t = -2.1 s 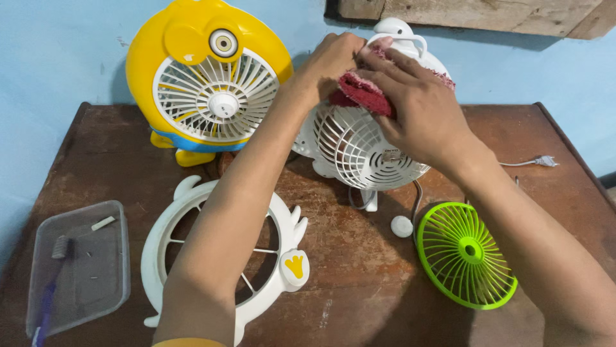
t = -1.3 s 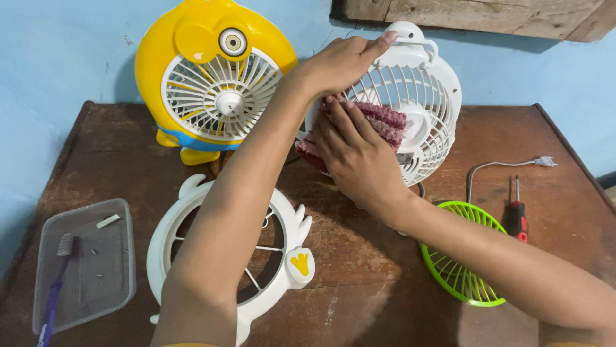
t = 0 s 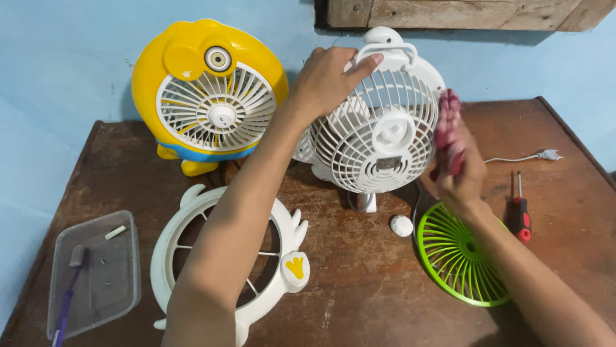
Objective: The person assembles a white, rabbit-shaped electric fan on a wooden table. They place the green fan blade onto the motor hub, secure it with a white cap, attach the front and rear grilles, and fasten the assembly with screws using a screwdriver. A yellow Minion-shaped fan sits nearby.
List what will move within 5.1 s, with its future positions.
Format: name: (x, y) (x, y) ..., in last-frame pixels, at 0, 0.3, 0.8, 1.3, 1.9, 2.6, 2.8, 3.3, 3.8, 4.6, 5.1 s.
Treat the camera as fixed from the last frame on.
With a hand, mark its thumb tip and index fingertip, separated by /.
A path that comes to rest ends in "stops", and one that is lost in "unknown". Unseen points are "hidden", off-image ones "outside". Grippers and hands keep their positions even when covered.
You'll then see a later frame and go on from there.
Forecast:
red and pink cloth: (449, 133) (490, 130) (458, 141) (458, 145) (457, 151) stops
white fan body with blades and rear grille: (375, 120) (381, 140) (386, 151) (394, 151) (375, 178) (368, 173) (362, 168) (357, 153) (368, 179) (364, 184) (377, 173)
white round cap: (401, 226) (401, 226) (401, 226) (401, 226) (401, 226) (401, 226) (401, 226) (398, 241) (433, 219) (478, 190) (476, 188)
left hand: (380, 60)/(351, 82) (386, 88)/(354, 103) (384, 116)/(360, 106) (381, 138)/(360, 88) (407, 182)/(359, 121) (339, 115)/(358, 89) (321, 108)/(341, 79) (295, 97)/(307, 75) (317, 111)/(329, 100) (317, 133)/(325, 127) (332, 120)/(339, 119)
right hand: (446, 146)/(446, 126) (486, 141)/(489, 129) (452, 150)/(450, 125) (457, 150)/(450, 143) (389, 235)/(390, 219) (355, 248)/(341, 234) (391, 255)/(391, 228) (391, 252)/(402, 236) (465, 212)/(466, 188) (474, 197)/(475, 177) (464, 225)/(469, 196)

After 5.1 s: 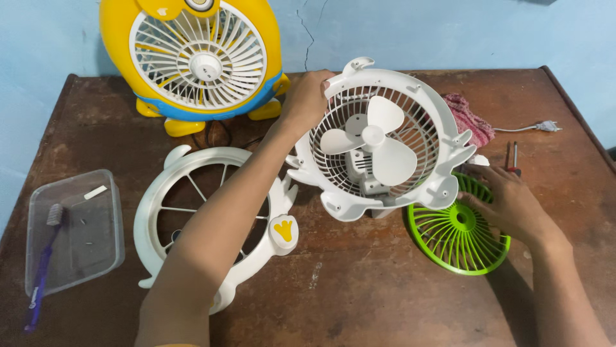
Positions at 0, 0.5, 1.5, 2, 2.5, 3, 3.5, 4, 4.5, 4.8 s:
green round grille: (461, 220) (461, 220) (412, 278) (195, 303) (186, 226) (181, 225) (186, 222) (195, 224) (221, 215) (243, 211)
white front fan frame with yellow feet: (212, 218) (212, 218) (209, 214) (232, 218) (228, 226) (234, 225) (239, 222) stops
left hand: (328, 81)/(336, 81) (328, 79)/(320, 68) (205, 192)/(177, 167) (196, 207)/(180, 187) (151, 199)/(167, 185) (195, 227)/(181, 195) (232, 241)/(220, 200) (234, 244)/(239, 216) (232, 239)/(239, 212) (238, 235)/(245, 212)
right hand: (459, 197)/(467, 167) (455, 205)/(472, 167) (435, 237)/(439, 228) (282, 224)/(281, 214) (235, 173)/(240, 165) (236, 197)/(235, 165) (242, 204)/(241, 171) (291, 225)/(280, 198) (488, 148)/(496, 136) (476, 160)/(482, 146)

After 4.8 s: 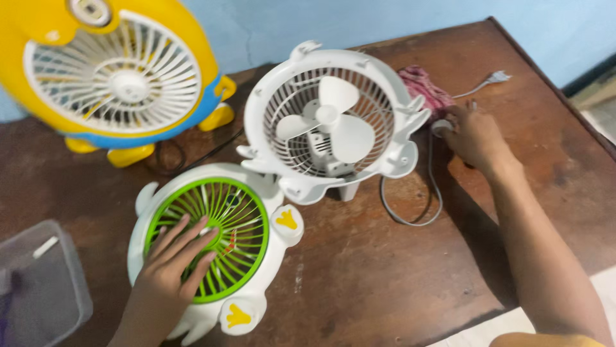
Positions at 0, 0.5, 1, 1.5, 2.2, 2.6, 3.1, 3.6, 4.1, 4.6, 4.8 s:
white round cap: (441, 127) (449, 122) (463, 99) (228, 243) (202, 234) (204, 237) (200, 240) (204, 234) stops
left hand: (211, 258)/(213, 231) (211, 256)/(214, 230) (212, 257)/(211, 223) (204, 268)/(181, 221) (196, 255)/(182, 225) (202, 268)/(178, 221) (206, 267)/(192, 228) (209, 252)/(193, 227) (207, 254)/(186, 219) (206, 251)/(187, 230) (203, 252)/(189, 232)
right hand: (441, 127)/(443, 111) (445, 124)/(448, 116) (459, 111)/(475, 87) (242, 266)/(218, 231) (211, 247)/(185, 226) (219, 252)/(195, 223) (216, 235)/(200, 210) (216, 238)/(196, 219) (215, 228)/(198, 211) (217, 241)/(195, 219) (219, 240)/(200, 219)

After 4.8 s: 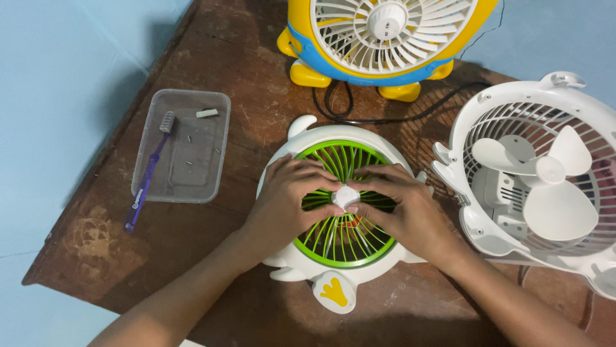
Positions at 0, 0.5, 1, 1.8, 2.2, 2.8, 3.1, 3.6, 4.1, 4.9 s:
left hand: (340, 215)/(338, 189) (342, 216)/(337, 192) (335, 216)/(333, 178) (287, 154)/(296, 150) (346, 229)/(341, 195) (332, 204)/(331, 180) (332, 205)/(330, 178) (334, 217)/(336, 185) (341, 234)/(328, 183) (343, 236)/(329, 185)
right hand: (357, 213)/(352, 184) (355, 212)/(351, 183) (359, 215)/(346, 181) (354, 211)/(356, 184) (356, 218)/(350, 182) (348, 222)/(335, 190) (343, 219)/(341, 185) (352, 219)/(344, 183) (353, 207)/(373, 197) (351, 215)/(337, 190)

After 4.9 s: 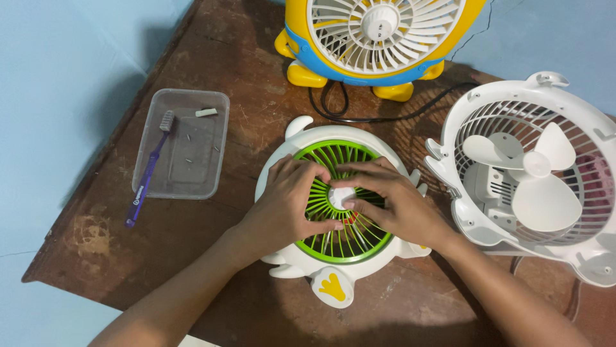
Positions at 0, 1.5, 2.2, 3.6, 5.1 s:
left hand: (341, 230)/(326, 180) (343, 231)/(324, 169) (344, 230)/(325, 173) (345, 231)/(327, 169) (343, 221)/(321, 157)
right hand: (348, 210)/(334, 186) (345, 215)/(336, 187) (346, 214)/(333, 186) (343, 216)/(337, 185) (347, 197)/(355, 163)

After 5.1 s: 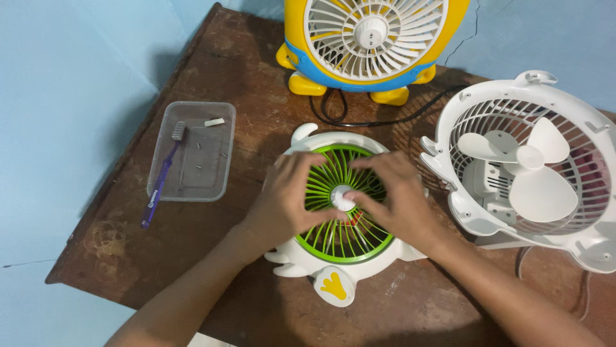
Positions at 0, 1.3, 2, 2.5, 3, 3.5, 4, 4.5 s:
white fan body with blades and rear grille: (528, 161) (528, 161) (528, 161) (519, 161) (570, 128) (562, 136) outside outside
white round cap: (344, 198) (344, 215) (332, 188) (331, 203) (326, 225) (400, 242) (535, 187) (532, 176)
green round grille: (343, 201) (339, 202) (334, 178) (336, 192) (331, 213) (411, 230) (562, 180) (556, 167)
white front fan frame with yellow feet: (342, 205) (337, 186) (333, 166) (332, 177) (335, 195) (412, 204) (565, 163) (562, 152)
left hand: (345, 220)/(322, 160) (274, 167)/(266, 130) (257, 139)/(241, 113) (262, 150)/(248, 123) (261, 159)/(250, 127) (336, 178)/(328, 134) (510, 119)/(512, 52) (527, 104)/(521, 39)
right hand: (349, 198)/(355, 165) (407, 151)/(421, 120) (577, 117)/outside (605, 140)/(608, 140) outside outside outside outside

